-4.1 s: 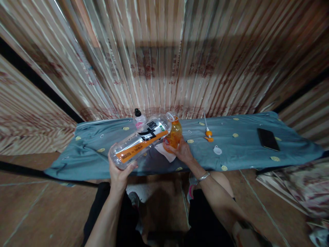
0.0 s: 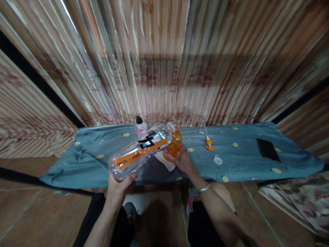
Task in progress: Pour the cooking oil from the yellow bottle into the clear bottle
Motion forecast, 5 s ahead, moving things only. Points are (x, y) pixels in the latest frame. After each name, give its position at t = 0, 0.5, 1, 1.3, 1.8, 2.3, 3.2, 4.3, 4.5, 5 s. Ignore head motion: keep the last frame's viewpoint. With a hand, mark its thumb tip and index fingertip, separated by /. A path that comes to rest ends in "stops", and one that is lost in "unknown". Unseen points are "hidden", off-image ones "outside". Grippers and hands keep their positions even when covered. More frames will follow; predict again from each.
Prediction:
left hand: (137, 173)/(126, 161) (134, 170)/(125, 169) (134, 174)/(124, 169) (134, 173)/(123, 169) (133, 172)/(124, 167) (133, 169)/(124, 170) unknown

